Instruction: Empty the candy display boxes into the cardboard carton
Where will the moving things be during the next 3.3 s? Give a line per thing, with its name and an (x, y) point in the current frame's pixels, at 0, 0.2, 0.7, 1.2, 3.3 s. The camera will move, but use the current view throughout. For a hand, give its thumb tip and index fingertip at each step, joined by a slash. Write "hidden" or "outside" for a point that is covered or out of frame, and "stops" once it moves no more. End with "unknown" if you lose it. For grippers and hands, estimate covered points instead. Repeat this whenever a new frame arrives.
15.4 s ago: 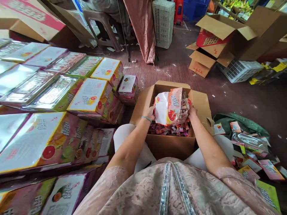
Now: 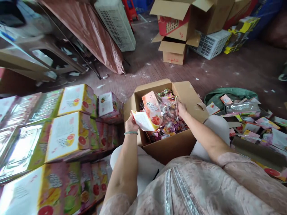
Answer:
orange and white candy display box: (149, 112) (149, 113) (164, 122) (162, 108) (257, 97)
left hand: (133, 111)/(133, 111) (132, 111)/(132, 115) (155, 119)/(152, 122) (158, 124)/(156, 122) (174, 128)/(169, 117)
right hand: (175, 94)/(175, 102) (172, 103)/(172, 106) (161, 115)/(166, 100) (159, 97)/(165, 87) (275, 73)/(277, 68)

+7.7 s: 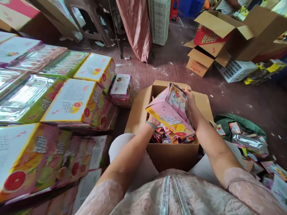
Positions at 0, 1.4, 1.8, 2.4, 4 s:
pink and yellow grapefruit candy display box: hidden (166, 104) (173, 94) (178, 90) (166, 96)

